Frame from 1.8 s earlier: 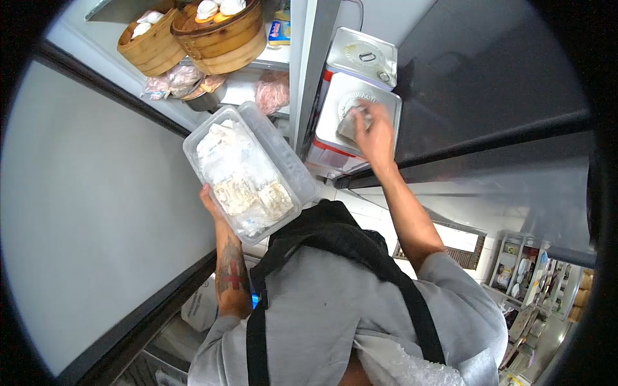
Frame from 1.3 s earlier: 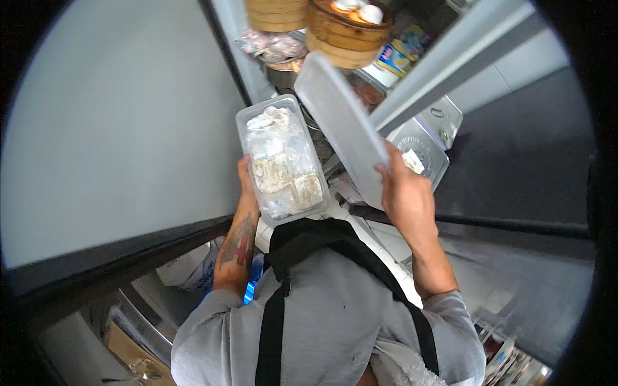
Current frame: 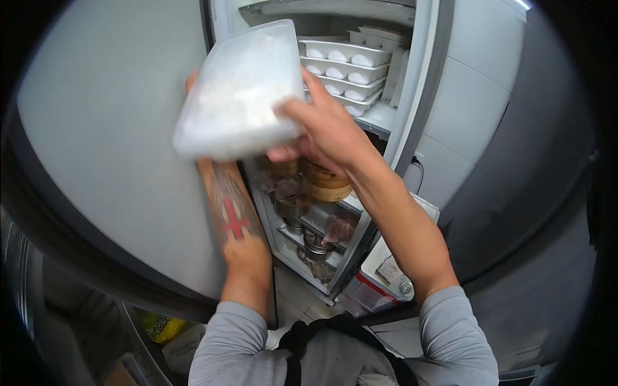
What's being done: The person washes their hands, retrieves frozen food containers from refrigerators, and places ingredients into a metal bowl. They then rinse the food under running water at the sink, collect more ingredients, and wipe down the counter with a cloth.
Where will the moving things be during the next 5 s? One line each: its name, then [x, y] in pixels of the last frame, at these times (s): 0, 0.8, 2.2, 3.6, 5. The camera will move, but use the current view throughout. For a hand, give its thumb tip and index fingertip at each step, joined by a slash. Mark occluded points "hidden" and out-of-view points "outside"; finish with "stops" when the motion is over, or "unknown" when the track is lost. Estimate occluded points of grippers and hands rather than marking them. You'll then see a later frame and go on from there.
clear plastic food container: [237, 111] [269, 22] hidden hidden hidden
translucent plastic lid: [243, 85] [272, 10] hidden hidden hidden
bunch of frozen white rolls: [389, 271] hidden [402, 259] [386, 266] [388, 269]
white wrapped tray of buns: [343, 51] [343, 51] [343, 51] [343, 51] [304, 27]
left hand: [252, 225]/[245, 209] [228, 135]/[228, 107] [321, 307]/[317, 308] [324, 302]/[321, 295] [276, 39]/[266, 34]
right hand: [278, 104]/[288, 72] outside/[277, 8] [386, 278]/[397, 252] [383, 282]/[393, 251] [380, 272]/[391, 253]

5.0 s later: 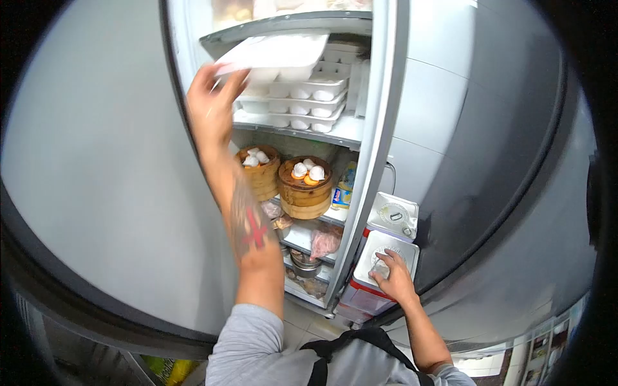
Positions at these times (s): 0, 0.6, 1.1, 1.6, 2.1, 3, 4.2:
bunch of frozen white rolls: [380, 270] [382, 269] [384, 267] [384, 267] [392, 266] hidden [537, 349]
white wrapped tray of buns: [273, 56] [376, 233] [432, 291] [462, 313] [495, 350] outside hidden
left hand: [246, 70]/[235, 65] [348, 290]/[329, 264] [394, 305]/[395, 299] [393, 315]/[391, 310] [400, 275]/[393, 254] [433, 358]/[428, 357] [537, 354]/[536, 346]
right hand: [374, 274]/[380, 255] [400, 258]/[392, 247] [465, 284]/[444, 280] [493, 298]/[475, 293] [518, 350]/[509, 341] outside unknown

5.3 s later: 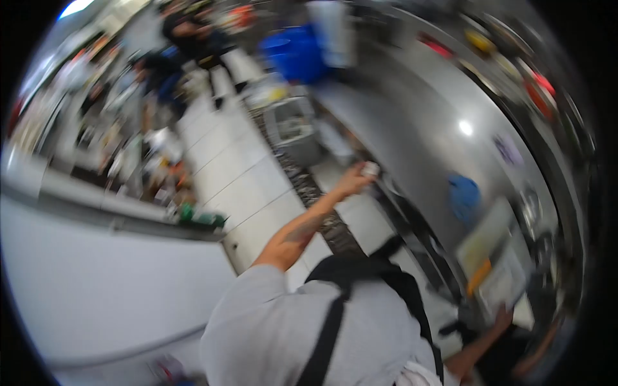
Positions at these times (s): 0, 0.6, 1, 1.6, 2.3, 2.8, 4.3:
bunch of frozen white rolls: [370, 170] [423, 151] [431, 137] [461, 127] [492, 149] [489, 152] [483, 287]
small steel bowl: hidden [546, 250] [544, 239] [484, 160] [486, 163] [486, 163] [482, 288]
left hand: [374, 179]/[369, 167] [421, 141]/[425, 144] [430, 126]/[435, 133] [463, 119]/[460, 122] [489, 152]/[485, 152] [487, 148]/[483, 150] [473, 267]/[470, 264]
right hand: [503, 303]/[507, 303] [540, 235]/[542, 235] [545, 230]/[553, 233] [489, 176]/[493, 174] [490, 155]/[492, 155] [492, 149]/[488, 149] [385, 361]/[393, 367]

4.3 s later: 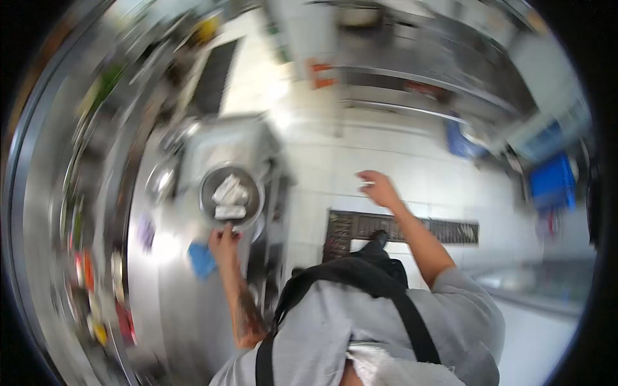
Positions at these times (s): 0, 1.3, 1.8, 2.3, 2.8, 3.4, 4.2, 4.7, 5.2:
bunch of frozen white rolls: [230, 198] [483, 65] [478, 54] [480, 55] [488, 58] [478, 55] [484, 62] [477, 57] [477, 57]
small steel bowl: [231, 197] [484, 66] [479, 54] [481, 56] [488, 58] [477, 56] [479, 51] [476, 55] [476, 55]
metal faucet handle: hidden [492, 30] [475, 44] [466, 46] [466, 46] [466, 46] [466, 46] [466, 46] [472, 44]
left hand: [228, 223]/[228, 228] [474, 60]/[474, 61] [474, 54]/[475, 57] [477, 55]/[477, 57] [481, 54]/[480, 54] [471, 45]/[466, 45] [482, 48]/[478, 43] [473, 52]/[470, 50] [472, 52]/[469, 50]
right hand: [362, 189]/[359, 175] [504, 84]/[506, 83] [474, 47]/[477, 44] [471, 47]/[469, 47] [492, 59]/[489, 63] [485, 53]/[484, 57] [482, 47]/[476, 45] [478, 45]/[476, 46] [478, 43]/[478, 45]

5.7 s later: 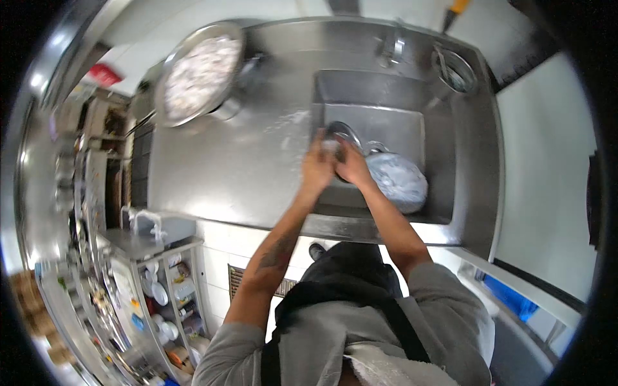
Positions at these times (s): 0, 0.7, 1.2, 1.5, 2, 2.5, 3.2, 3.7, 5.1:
bunch of frozen white rolls: [331, 148] [368, 196] [344, 203] [235, 255] [193, 308] [182, 355] outside hidden hidden
small steel bowl: [342, 143] [315, 199] [222, 284] [224, 350] outside outside outside outside outside
left hand: [330, 153]/[326, 135] [329, 215]/[350, 209] [218, 291]/[206, 284] [225, 355]/[217, 356] [173, 385]/[166, 385] outside outside outside outside
right hand: [332, 153]/[340, 139] [372, 184]/[366, 179] [340, 191]/[338, 189] [220, 249]/[223, 246] [184, 308]/[188, 306] [177, 357]/[179, 355] outside outside/[188, 383] [193, 381]/[188, 380]

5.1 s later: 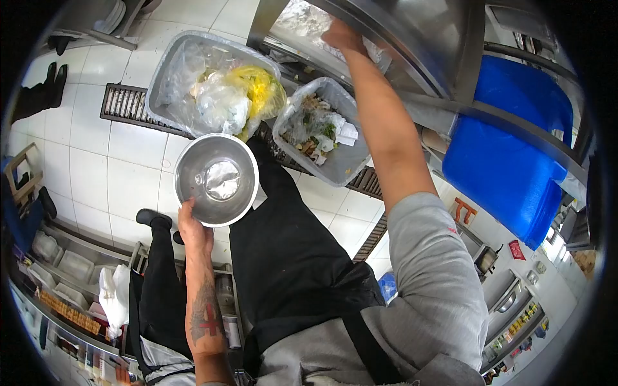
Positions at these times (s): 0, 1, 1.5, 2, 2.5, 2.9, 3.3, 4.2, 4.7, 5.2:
bunch of frozen white rolls: hidden hidden [353, 45] [352, 46] [325, 54] [298, 63] [258, 82] [260, 82] [267, 81] [293, 90]
small steel bowl: [216, 179] [221, 165] [224, 161] [207, 85] [209, 87] [219, 93] [261, 92] [264, 92] [275, 81] [300, 92]
left hand: [191, 200]/[196, 191] [192, 184]/[194, 172] [195, 183]/[199, 170] [191, 115]/[217, 75] [195, 118]/[213, 74] [200, 109]/[188, 86] [231, 91]/[231, 83] [233, 87]/[235, 80] [241, 73]/[248, 69] [269, 81]/[277, 78]
right hand: [322, 32]/[330, 10] [318, 33]/[326, 19] [349, 47]/[359, 40] [374, 31]/[366, 27] [353, 24]/[372, 17] [355, 43]/[372, 35] [326, 31]/[336, 21] [359, 26]/[359, 23] [339, 22]/[356, 15] [376, 53]/[361, 43]

